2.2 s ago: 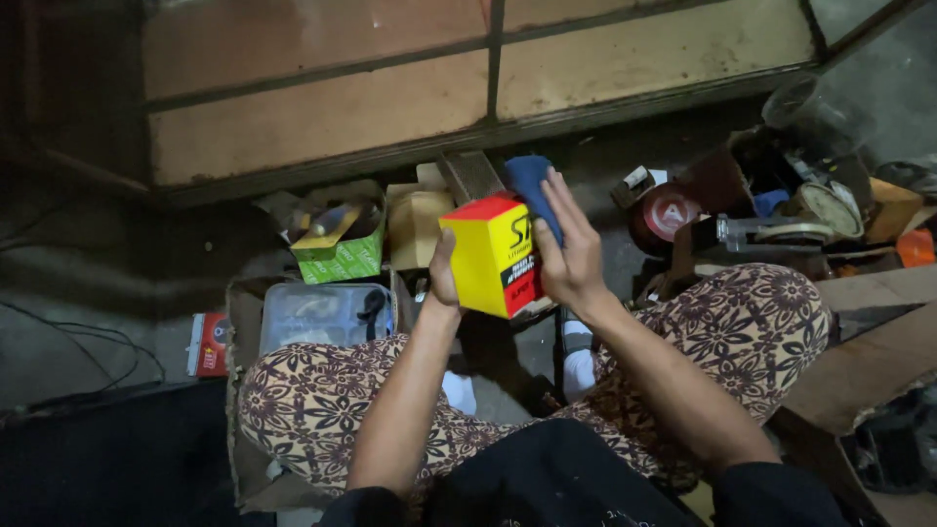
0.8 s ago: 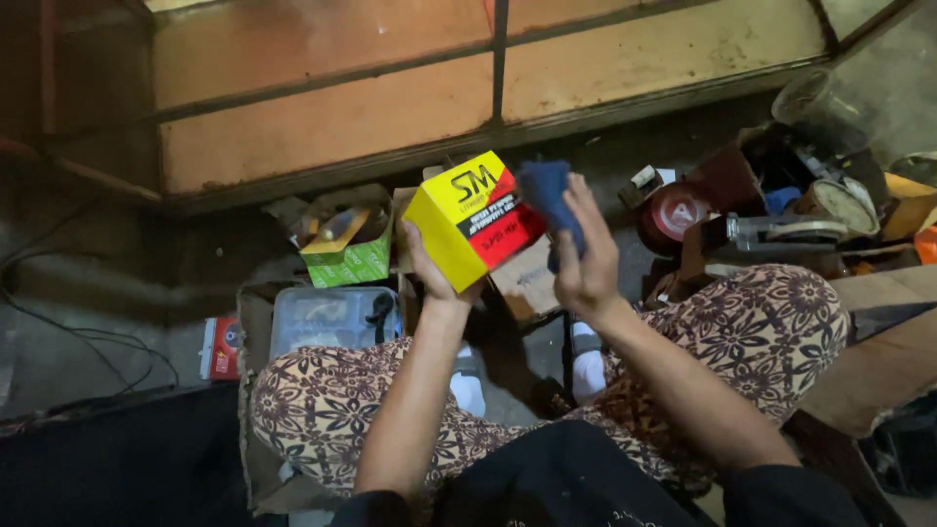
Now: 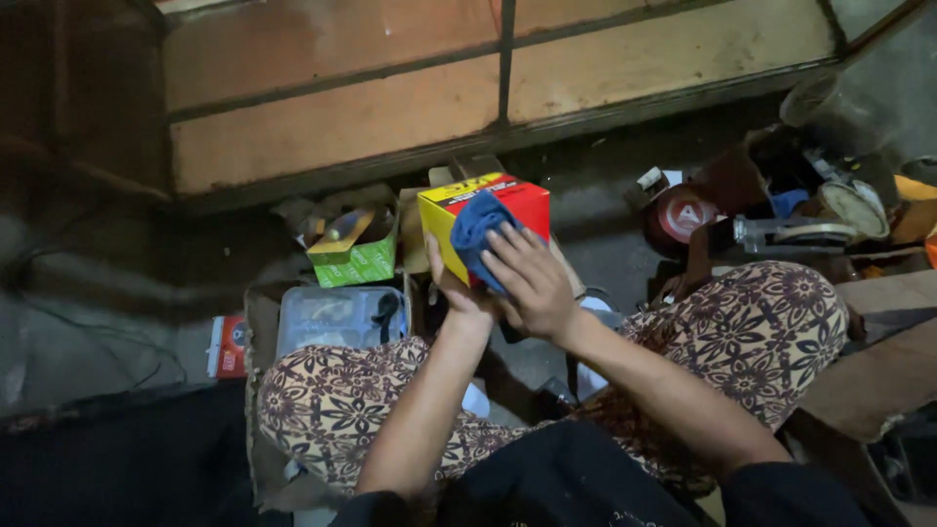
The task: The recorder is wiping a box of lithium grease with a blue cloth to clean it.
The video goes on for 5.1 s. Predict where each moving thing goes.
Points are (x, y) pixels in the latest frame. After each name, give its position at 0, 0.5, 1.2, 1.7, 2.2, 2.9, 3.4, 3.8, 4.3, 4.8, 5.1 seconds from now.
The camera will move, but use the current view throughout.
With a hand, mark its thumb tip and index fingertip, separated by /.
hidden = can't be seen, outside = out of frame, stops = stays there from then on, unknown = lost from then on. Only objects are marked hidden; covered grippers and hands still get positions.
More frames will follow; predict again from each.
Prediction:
yellow and red lithium grease box: (483, 228) (477, 229) (476, 227) (473, 230) (471, 235) (494, 236) (528, 269) (503, 249) (519, 222) (525, 251) (504, 245)
blue wiping cloth: (480, 234) (503, 207) (497, 211) (531, 190) (522, 197) (557, 200) (548, 190) (527, 213) (575, 185) (558, 177) (530, 199)
left hand: (429, 237)/(469, 206) (428, 240)/(468, 208) (428, 240)/(462, 211) (428, 238)/(469, 203) (427, 244)/(462, 207) (424, 244)/(472, 204) (467, 246)/(508, 210) (445, 237)/(497, 215) (467, 244)/(508, 216) (476, 247)/(497, 222) (466, 244)/(497, 223)
right hand: (499, 282)/(493, 245) (509, 268)/(503, 232) (500, 275)/(495, 238) (530, 233)/(532, 196) (522, 240)/(527, 198) (581, 210)/(563, 181) (568, 227)/(557, 187) (529, 261)/(529, 210) (574, 218)/(581, 178) (568, 236)/(563, 190) (550, 271)/(535, 233)

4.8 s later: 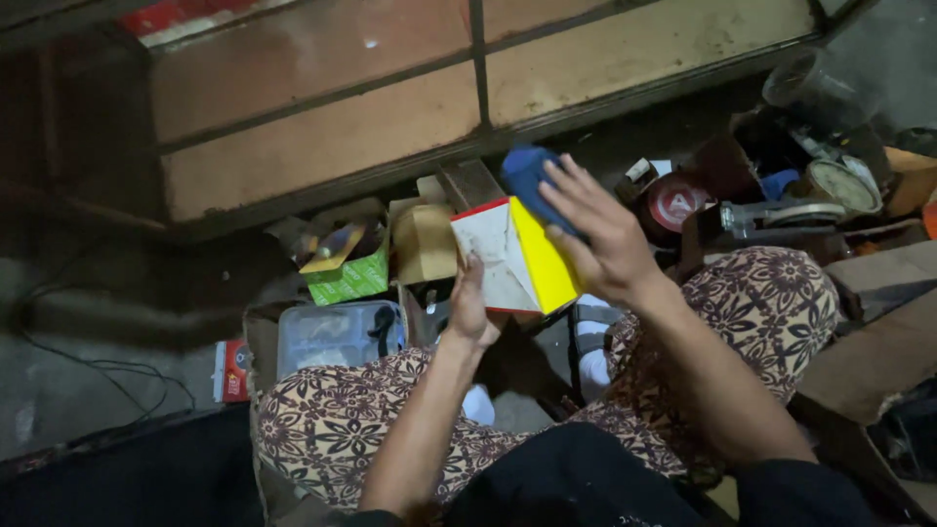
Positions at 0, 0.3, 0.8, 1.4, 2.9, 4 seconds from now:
yellow and red lithium grease box: (515, 256) (494, 252) (490, 251) (503, 251) (487, 250) (543, 291)
blue wiping cloth: (534, 183) (510, 207) (522, 201) (546, 186) (536, 177) (535, 226)
left hand: (465, 256)/(486, 230) (455, 254)/(485, 230) (451, 256)/(484, 228) (458, 257)/(488, 232) (439, 256)/(467, 230) (527, 311)/(472, 222)
right hand: (551, 239)/(540, 195) (536, 275)/(516, 239) (531, 269)/(520, 225) (549, 243)/(543, 198) (541, 233)/(542, 186) (562, 271)/(534, 234)

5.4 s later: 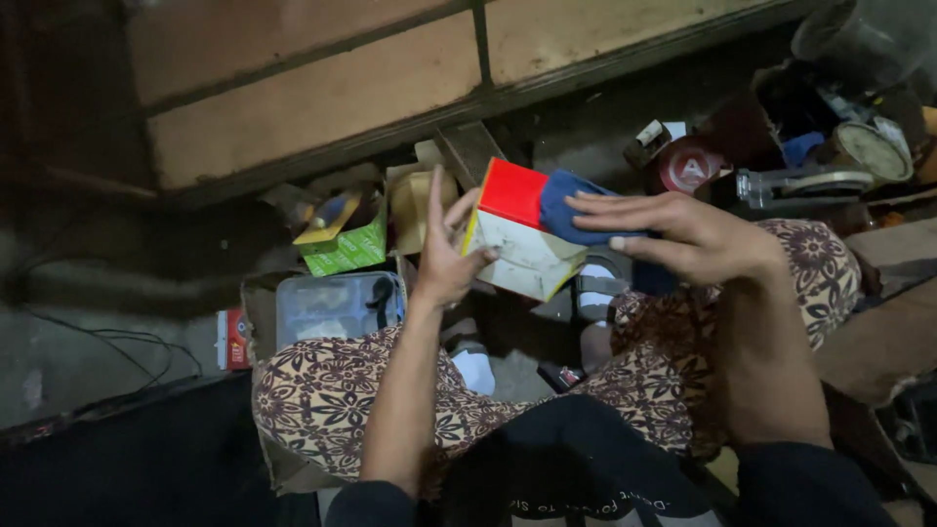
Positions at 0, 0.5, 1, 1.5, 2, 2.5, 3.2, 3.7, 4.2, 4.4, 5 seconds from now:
yellow and red lithium grease box: (524, 230) (562, 259) (560, 259) (545, 259) (509, 226) (499, 229) (456, 188) (487, 208) (522, 237) (538, 222) (515, 241)
blue wiping cloth: (578, 211) (550, 171) (537, 176) (520, 186) (542, 202) (542, 165) (478, 239) (542, 203) (544, 160) (560, 154) (552, 184)
left hand: (500, 255)/(440, 173) (544, 288)/(489, 184) (536, 282)/(482, 179) (530, 274)/(476, 178) (476, 243)/(430, 161) (458, 239)/(450, 180) (399, 217)/(452, 181) (467, 226)/(499, 201) (458, 230)/(517, 207) (473, 228)/(517, 214) (456, 224)/(513, 205)
right hand: (617, 250)/(577, 220) (574, 206)/(551, 170) (571, 212)/(546, 177) (555, 221)/(530, 191) (581, 234)/(552, 202) (566, 208)/(555, 171) (512, 277)/(486, 261) (559, 189)/(538, 158) (575, 173)/(543, 143) (580, 199)/(557, 140) (532, 229)/(547, 156)

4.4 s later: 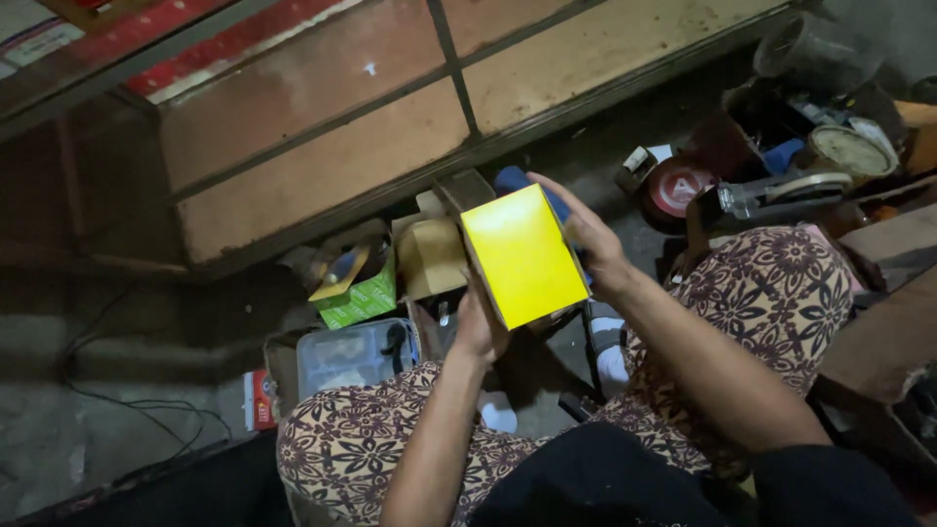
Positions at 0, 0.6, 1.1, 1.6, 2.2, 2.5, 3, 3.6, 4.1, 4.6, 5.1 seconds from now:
yellow and red lithium grease box: (524, 256) (505, 276) (481, 266) (483, 252) (465, 262) (476, 271) (495, 258) (501, 247) (478, 242) (486, 245) (501, 235)
blue wiping cloth: (533, 193) (531, 220) (482, 248) (473, 278) (523, 239) (527, 220) (544, 200) (550, 195) (506, 225) (546, 187) (557, 281)
left hand: (467, 268)/(508, 251) (449, 266)/(502, 243) (417, 268)/(469, 232) (405, 276)/(467, 241) (427, 267)/(469, 240) (402, 284)/(476, 235) (401, 277)/(465, 242) (460, 269)/(438, 234) (428, 279)/(459, 238) (424, 294)/(465, 240) (439, 290)/(443, 239)
right hand: (555, 232)/(530, 181) (518, 264)/(524, 196) (509, 293)/(484, 255) (495, 335)/(475, 315) (548, 243)/(534, 211) (545, 224)/(520, 194) (539, 233)/(540, 178) (537, 230)/(548, 175) (533, 270)/(515, 238) (550, 214)/(538, 187) (579, 214)/(501, 218)

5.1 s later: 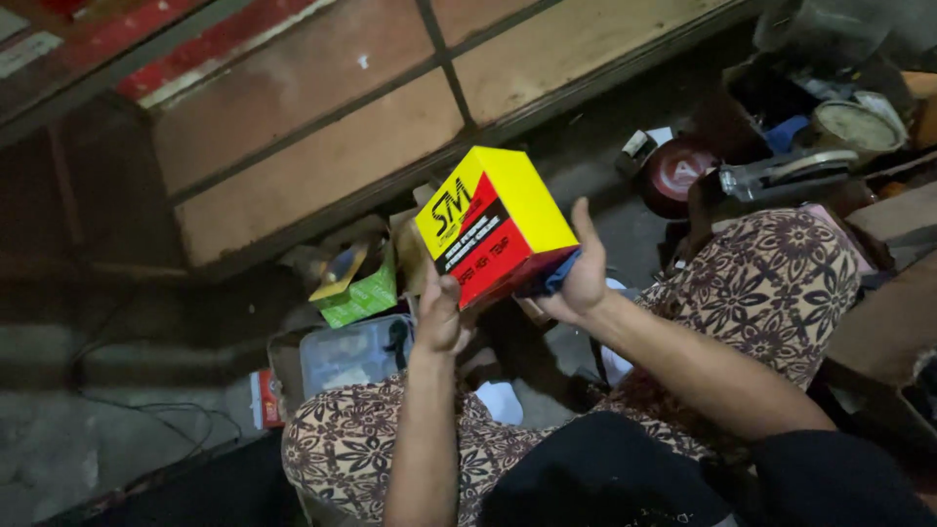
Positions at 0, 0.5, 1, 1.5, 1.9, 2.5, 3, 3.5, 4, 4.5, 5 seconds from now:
yellow and red lithium grease box: (495, 228) (497, 227) (490, 236) (497, 245) (479, 252) (484, 263) (469, 256) (466, 251) (491, 265) (480, 257) (476, 262)
blue wiping cloth: (553, 274) (559, 272) (543, 272) (541, 188) (527, 187) (542, 173) (533, 182) (506, 217) (537, 185) (527, 196) (531, 203)
left hand: (434, 287)/(438, 235) (497, 324)/(391, 218) (503, 300)/(409, 174) (474, 259)/(456, 209) (436, 250)/(476, 228) (430, 261)/(476, 237) (413, 259)/(454, 230) (421, 249)/(462, 223) (442, 255)/(484, 238) (432, 248)/(477, 228) (429, 254)/(474, 237)
right hand: (574, 205)/(494, 211) (586, 197)/(505, 208) (549, 203)/(491, 212) (552, 218)/(541, 169) (541, 233)/(536, 186) (542, 229)/(538, 182) (549, 228)/(538, 189) (525, 257)/(515, 234) (543, 227)/(539, 200) (532, 233)/(543, 177) (527, 243)/(529, 206)

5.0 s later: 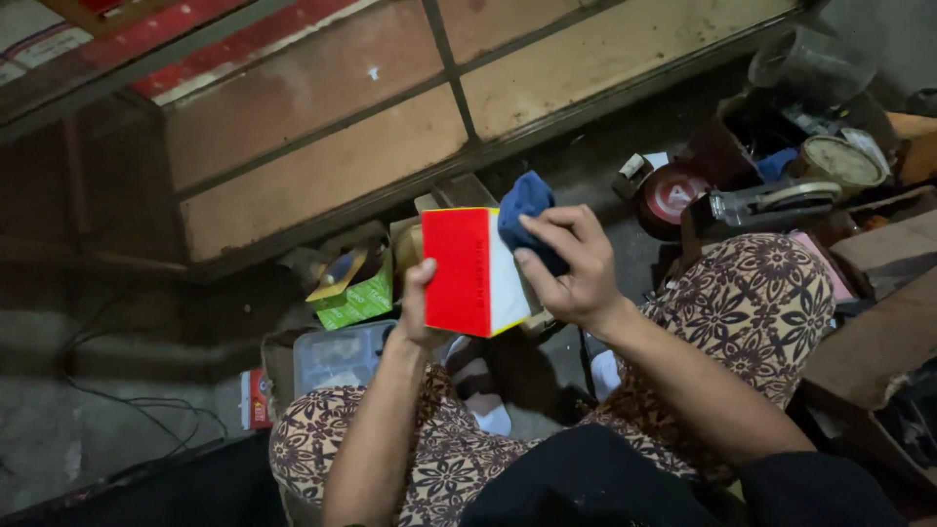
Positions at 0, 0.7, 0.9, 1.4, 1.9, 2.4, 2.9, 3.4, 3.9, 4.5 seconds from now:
yellow and red lithium grease box: (474, 271) (447, 250) (434, 248) (432, 243) (441, 249) (451, 253) (469, 266) (462, 261) (466, 275) (462, 278)
blue wiping cloth: (529, 215) (485, 263) (504, 233) (497, 243) (485, 283) (493, 270) (508, 257) (485, 298) (517, 245) (538, 223)
left hand: (429, 261)/(474, 246) (396, 252)/(434, 219) (382, 256)/(423, 221) (386, 257)/(421, 222) (391, 257)/(427, 223) (408, 265)/(453, 229) (422, 269)/(458, 234) (418, 263)/(463, 237) (423, 276)/(464, 240) (411, 284)/(449, 245)
right hand: (523, 253)/(526, 218) (495, 287)/(489, 261) (498, 277)/(494, 251) (499, 289)/(490, 268) (495, 310)/(485, 287) (499, 311)/(487, 288) (515, 302)/(501, 280) (500, 342)/(486, 324) (517, 272)/(519, 248) (526, 246)/(527, 222)

